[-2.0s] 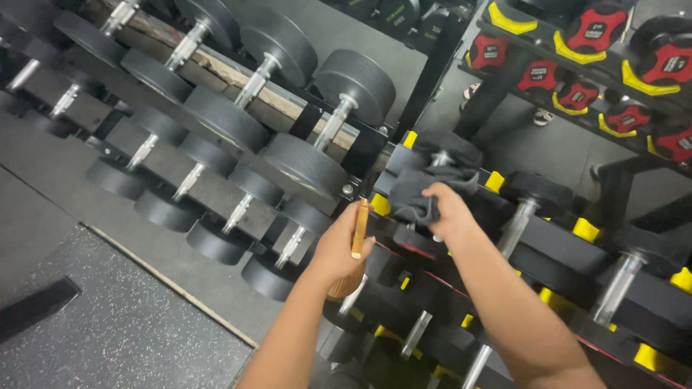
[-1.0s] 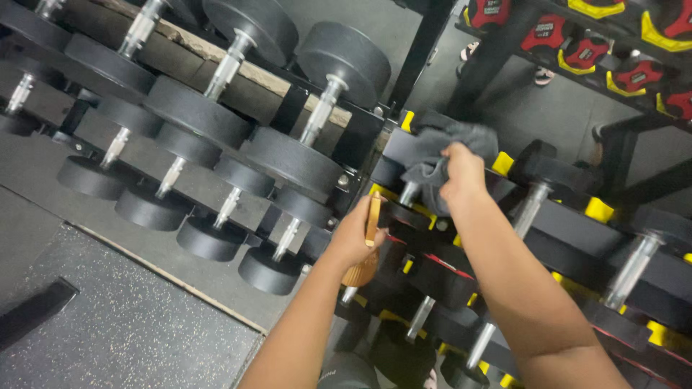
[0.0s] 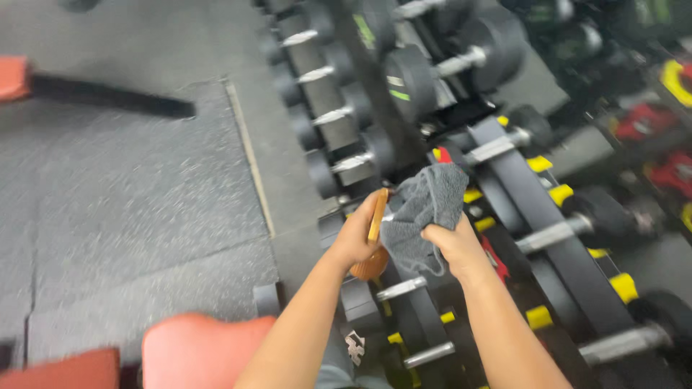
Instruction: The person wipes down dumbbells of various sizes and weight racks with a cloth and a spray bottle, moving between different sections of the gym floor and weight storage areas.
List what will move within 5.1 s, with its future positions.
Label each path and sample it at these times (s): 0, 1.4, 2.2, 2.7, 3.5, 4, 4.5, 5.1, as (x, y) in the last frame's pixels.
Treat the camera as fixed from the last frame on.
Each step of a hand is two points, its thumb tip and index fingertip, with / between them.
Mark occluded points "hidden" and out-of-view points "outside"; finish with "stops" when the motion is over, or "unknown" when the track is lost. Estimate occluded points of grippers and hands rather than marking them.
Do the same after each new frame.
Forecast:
amber spray bottle with gold trigger: (372, 245) outside outside outside outside outside outside outside
gray cleaning cloth: (424, 214) outside outside outside outside outside outside outside
left hand: (385, 231)/(387, 185) outside outside outside outside outside outside outside
right hand: (424, 229)/(418, 201) outside/(99, 385) outside outside outside outside outside outside/(8, 353)

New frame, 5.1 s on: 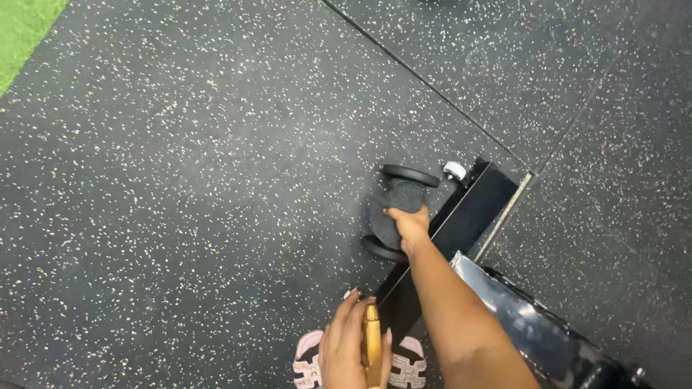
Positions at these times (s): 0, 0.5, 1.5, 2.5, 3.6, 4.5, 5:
amber spray bottle with gold trigger: (373, 348) outside hidden hidden outside outside outside
gray cleaning cloth: (396, 207) (417, 276) hidden hidden outside outside outside
small black 2.5 kg dumbbell: (398, 213) (424, 285) hidden hidden outside outside outside
left hand: (385, 336)/(369, 300) (391, 367)/(375, 335) unknown
right hand: (388, 209)/(409, 198) (427, 286)/(424, 270) unknown

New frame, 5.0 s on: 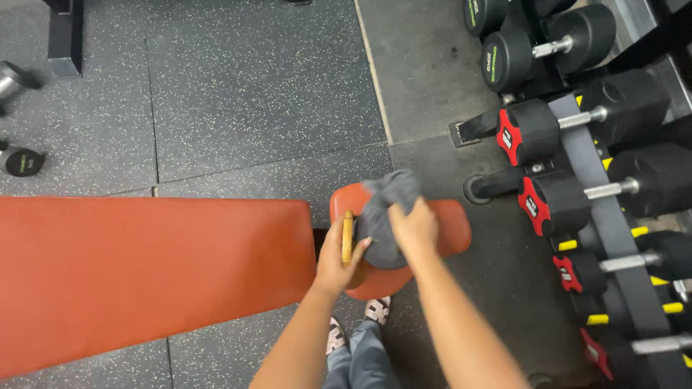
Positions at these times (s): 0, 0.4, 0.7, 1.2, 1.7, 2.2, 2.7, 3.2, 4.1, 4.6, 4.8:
gray cleaning cloth: (387, 214) (396, 224) (369, 213) (371, 182) (397, 212) (390, 192) (402, 184) (418, 251) (409, 202) (383, 191) (369, 197)
small black 2.5 kg dumbbell: (381, 244) (378, 245) (375, 245) (385, 238) (372, 238) (370, 236) (385, 230) (378, 227) (383, 231) stops
left hand: (370, 242)/(353, 213) (365, 243)/(347, 217) (361, 244)/(352, 223) (368, 239)/(351, 213) (368, 236)/(354, 213) stops
right hand: (394, 207)/(410, 203) (409, 248)/(428, 219) (361, 234)/(406, 204) (371, 185)/(384, 178) (392, 255)/(420, 223) (373, 209)/(418, 189) (404, 194)/(399, 199) (403, 258)/(393, 247) (417, 203)/(406, 200) (393, 207)/(383, 203) (381, 211)/(375, 206)

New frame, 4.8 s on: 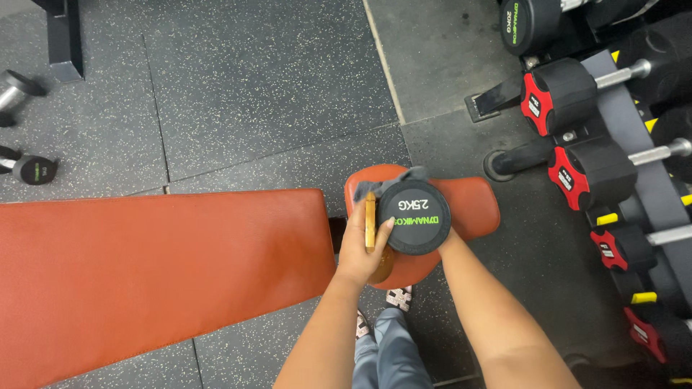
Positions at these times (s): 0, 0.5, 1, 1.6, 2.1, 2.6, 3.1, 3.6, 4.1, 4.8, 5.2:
amber spray bottle with gold trigger: (374, 244) (372, 237) (358, 231) (336, 245) (374, 242) (367, 236) (367, 230) (367, 229) (369, 223) (369, 229) (369, 232)
gray cleaning cloth: (389, 182) (447, 234) (435, 211) (394, 217) (391, 199) (457, 227) (424, 199) (424, 219) (448, 206) (450, 262) (398, 193)
small black 2.5 kg dumbbell: (414, 218) (411, 210) (396, 207) (399, 228) (400, 212) (396, 216) stops
left hand: (393, 222)/(374, 195) (387, 211)/(369, 189) (370, 203)/(358, 184) (347, 237)/(335, 211) (380, 248)/(381, 214) (374, 232)/(373, 198) (369, 240)/(370, 204) stops
right hand: (404, 196)/(396, 191) (429, 246)/(425, 222) (390, 222)/(394, 206) (387, 246)/(395, 233) (383, 220)/(391, 204) (429, 256)/(448, 230) (425, 200)/(427, 191) (415, 267)/(420, 250) (451, 210)/(456, 207) (435, 269)/(443, 260) (389, 216)/(403, 210)

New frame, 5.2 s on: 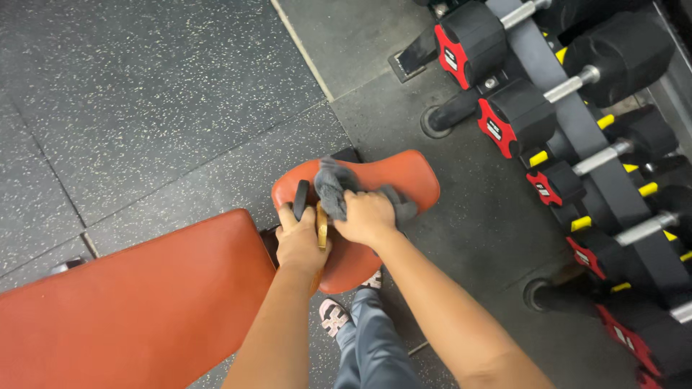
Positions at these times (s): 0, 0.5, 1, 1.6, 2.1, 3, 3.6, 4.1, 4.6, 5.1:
amber spray bottle with gold trigger: (320, 240) (322, 236) (312, 247) (301, 261) (306, 263) (314, 279) (303, 301) (357, 222) (641, 39) outside
gray cleaning cloth: (342, 189) (337, 197) (341, 190) (293, 186) (323, 167) (338, 190) (406, 262) (520, 136) outside outside
small black 2.5 kg dumbbell: (344, 214) (344, 213) (348, 209) (353, 213) (347, 208) (353, 222) (406, 266) (510, 168) outside outside
left hand: (327, 246)/(314, 208) (327, 248)/(317, 206) (323, 249)/(313, 219) (309, 250)/(298, 223) (315, 252)/(302, 219) (323, 267)/(304, 228) (318, 296)/(317, 246) (378, 217)/(409, 155) (679, 34)/outside outside
right hand: (338, 215)/(351, 204) (341, 225)/(330, 191) (334, 223)/(349, 214) (305, 213)/(304, 196) (321, 166)/(323, 158) (346, 239)/(333, 201) (407, 275)/(397, 228) (526, 163)/(494, 162) outside outside

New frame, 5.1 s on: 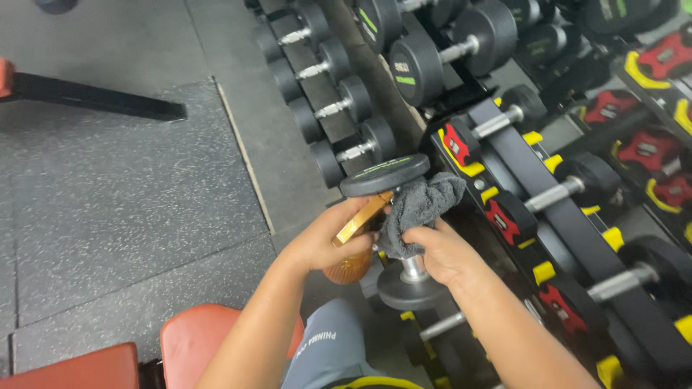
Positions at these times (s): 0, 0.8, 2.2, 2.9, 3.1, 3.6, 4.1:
amber spray bottle with gold trigger: (351, 244) (279, 122) outside outside outside outside outside
gray cleaning cloth: (419, 210) (352, 113) outside outside outside outside outside
small black 2.5 kg dumbbell: (401, 232) (331, 125) outside outside outside outside outside
left hand: (367, 242)/(379, 200) (297, 117)/(315, 97) outside outside outside outside outside
right hand: (406, 234)/(391, 207) (342, 134)/(333, 112) outside outside outside outside outside

